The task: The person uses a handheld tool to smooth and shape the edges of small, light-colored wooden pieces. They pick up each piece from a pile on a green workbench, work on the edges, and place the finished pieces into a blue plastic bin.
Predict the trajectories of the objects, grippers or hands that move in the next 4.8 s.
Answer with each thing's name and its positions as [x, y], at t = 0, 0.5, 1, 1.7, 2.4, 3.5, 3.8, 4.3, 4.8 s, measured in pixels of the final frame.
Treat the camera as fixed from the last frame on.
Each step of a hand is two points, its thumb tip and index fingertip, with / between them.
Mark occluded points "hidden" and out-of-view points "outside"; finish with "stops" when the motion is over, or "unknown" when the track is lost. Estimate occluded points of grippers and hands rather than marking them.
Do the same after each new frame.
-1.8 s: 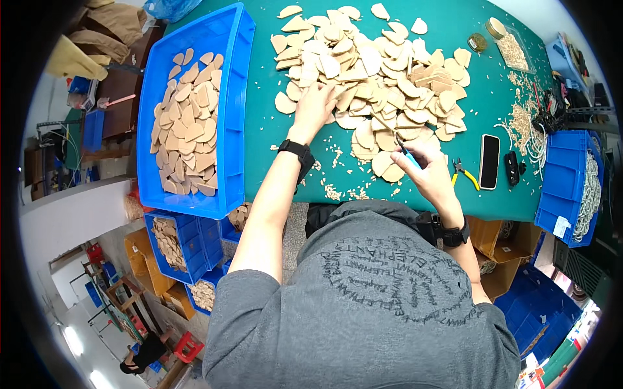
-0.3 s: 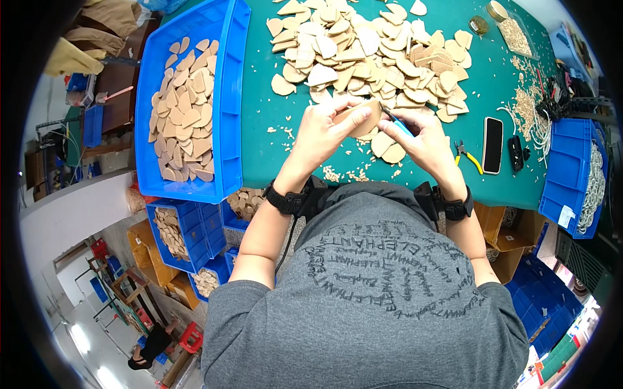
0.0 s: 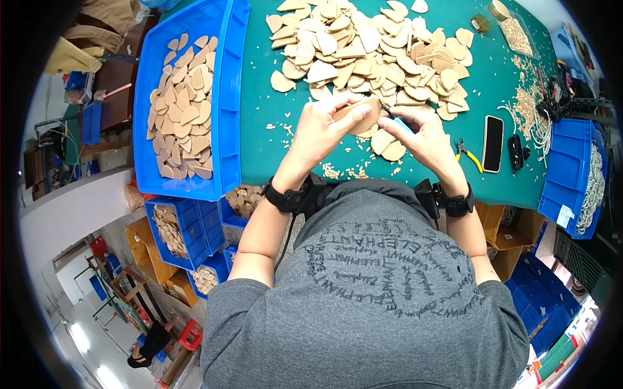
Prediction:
blue-handled cutters: [396, 120] [394, 118] [401, 121] [395, 127] [398, 121] [396, 118] [413, 113] [404, 126] [394, 129]
half-round wooden piece: [321, 71] [321, 71] [321, 71] [344, 90] [359, 116] [358, 116] [247, 79] hidden hidden
half-round wooden piece: hidden hidden hidden [327, 120] [327, 120] [327, 120] [327, 120] [328, 119] [349, 110]
left hand: [367, 111]/[362, 103] [364, 112]/[359, 102] [257, 79]/[241, 72] [342, 88]/[338, 81] [363, 117]/[359, 104] [364, 115]/[360, 103] [255, 80]/[246, 73] [335, 122]/[324, 112] [349, 102]/[346, 89]
right hand: [381, 124]/[383, 116] [378, 122]/[383, 122] [385, 122]/[390, 126] [379, 127]/[382, 124] [381, 127]/[382, 114] [381, 123]/[385, 118] [396, 114]/[400, 117] [387, 129]/[391, 125] [375, 134]/[380, 121]

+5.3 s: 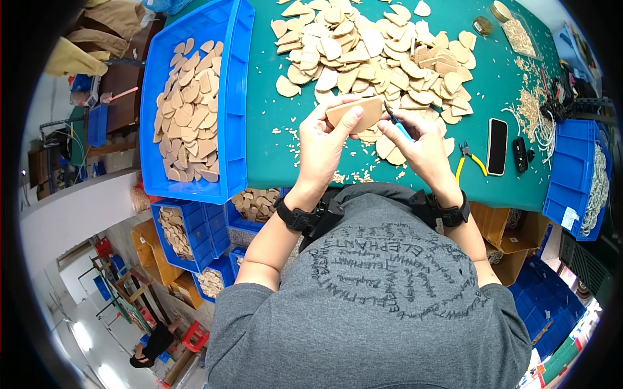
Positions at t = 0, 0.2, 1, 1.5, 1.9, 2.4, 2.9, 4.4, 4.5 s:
blue-handled cutters: [397, 124] [397, 122] [398, 119] [415, 121] [407, 125] [397, 128] [396, 129] [406, 122] [405, 122]
half-round wooden piece: [327, 79] [327, 79] [327, 79] [327, 79] [328, 78] [351, 118] [355, 125] [291, 113] [286, 113]
left hand: [361, 109]/[357, 98] [361, 109]/[357, 98] [357, 108]/[353, 97] [254, 81]/[233, 81] [330, 85]/[323, 83] [366, 112]/[366, 102] [369, 118]/[365, 106] [296, 101]/[312, 105] [288, 101]/[306, 106]
right hand: [381, 128]/[382, 115] [380, 126]/[381, 114] [382, 122]/[384, 120] [399, 123]/[401, 122] [391, 127]/[396, 119] [377, 132]/[379, 116] [379, 133]/[378, 117] [389, 125]/[389, 122] [388, 125]/[389, 121]

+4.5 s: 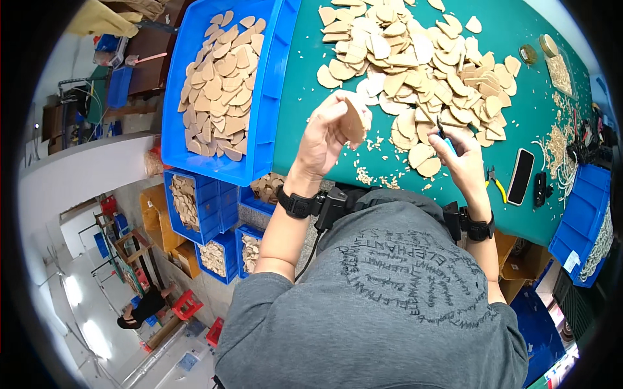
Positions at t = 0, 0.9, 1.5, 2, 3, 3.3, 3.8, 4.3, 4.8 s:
blue-handled cutters: [446, 140] [443, 155] [442, 168] [390, 135] [362, 132] [361, 128] [387, 127] [383, 134] [377, 122]
half-round wooden piece: [352, 122] [267, 142] hidden hidden hidden hidden hidden hidden hidden
half-round wooden piece: [328, 77] [328, 77] [336, 65] [345, 119] [311, 125] [311, 122] hidden hidden hidden
left hand: [340, 99]/[356, 107] [245, 98]/[262, 127] [346, 71]/[329, 52] [352, 113]/[358, 100] [326, 124]/[331, 105] [323, 119]/[329, 105] [318, 92]/[304, 80] [341, 96]/[341, 92] [334, 104]/[330, 98]
right hand: [430, 140]/[430, 135] [429, 158]/[428, 151] [427, 164]/[427, 159] [368, 140]/[377, 125] [338, 136]/[353, 121] [339, 131]/[353, 123] [367, 129]/[375, 119] [365, 138]/[376, 125] [355, 125]/[368, 107]

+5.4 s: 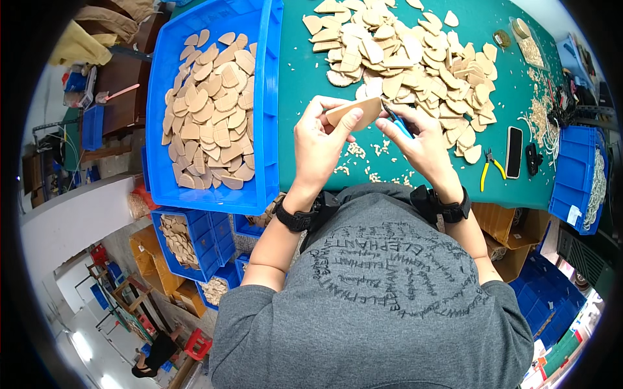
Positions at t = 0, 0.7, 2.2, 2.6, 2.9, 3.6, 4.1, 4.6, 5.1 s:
blue-handled cutters: [396, 122] [398, 122] [404, 118] [398, 123] [398, 124] [397, 123] [416, 117] [417, 118] [396, 122]
half-round wooden piece: hidden hidden hidden hidden hidden hidden hidden [340, 71] [357, 115]
left hand: [360, 112]/[348, 106] [361, 110]/[349, 106] [370, 108]/[365, 86] [373, 121]/[369, 97] [373, 121]/[369, 97] [373, 122]/[370, 99] [272, 70]/[255, 62] [348, 70]/[342, 68] [373, 111]/[374, 89]
right hand: [378, 128]/[383, 113] [379, 126]/[384, 115] [387, 124]/[389, 110] [381, 130]/[383, 110] [380, 132]/[383, 110] [380, 129]/[385, 120] [400, 118]/[402, 115] [400, 119]/[403, 113] [378, 129]/[383, 112]

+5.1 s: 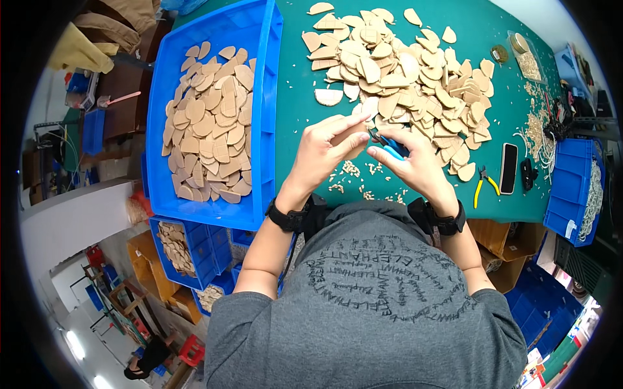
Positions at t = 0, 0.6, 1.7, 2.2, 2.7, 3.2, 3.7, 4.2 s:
blue-handled cutters: [388, 146] [387, 148] [397, 138] [396, 142] [394, 145] [397, 142] [394, 143] [433, 159]
half-round wooden piece: [328, 96] [328, 96] [328, 96] [339, 105] [355, 132] [355, 138] [353, 144] hidden
left hand: [366, 136]/[368, 114] [366, 144]/[368, 120] [303, 98]/[291, 82] [330, 101]/[332, 103] [354, 124]/[351, 125] [354, 126]/[351, 127] [355, 128]/[351, 130] [244, 115]/[214, 111]
right hand: [371, 153]/[377, 135] [369, 156]/[377, 144] [382, 141]/[386, 139] [381, 145]/[385, 139] [374, 148]/[383, 131] [375, 147]/[384, 128] [376, 148]/[381, 137] [416, 154]/[417, 149]

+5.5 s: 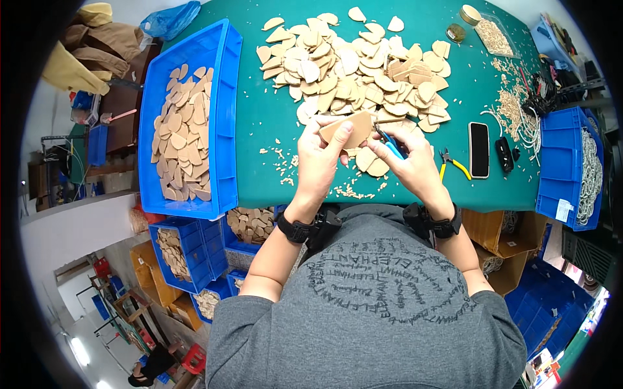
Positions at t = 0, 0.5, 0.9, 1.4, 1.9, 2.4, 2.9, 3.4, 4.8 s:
blue-handled cutters: [390, 144] [389, 142] [384, 138] [379, 135] [401, 143] [392, 150] [387, 145] [384, 143] [396, 152]
half-round wooden piece: [349, 130] [350, 135] [345, 132] [335, 130] hidden hidden hidden hidden hidden
half-round wooden piece: hidden hidden hidden hidden hidden [331, 117] [347, 133] [345, 135] hidden
left hand: [350, 124]/[344, 121] [353, 128]/[345, 124] [348, 126]/[339, 125] [333, 122]/[328, 121] [316, 99]/[299, 88] [337, 110]/[333, 106] [353, 128]/[351, 119] [355, 130]/[349, 120] [333, 140]/[322, 130]
right hand: [370, 146]/[378, 132] [371, 143]/[375, 136] [366, 140]/[371, 135] [361, 137]/[367, 140] [384, 142]/[388, 144] [376, 150]/[383, 145] [367, 148]/[374, 136] [365, 147]/[372, 142] [379, 154]/[386, 151]

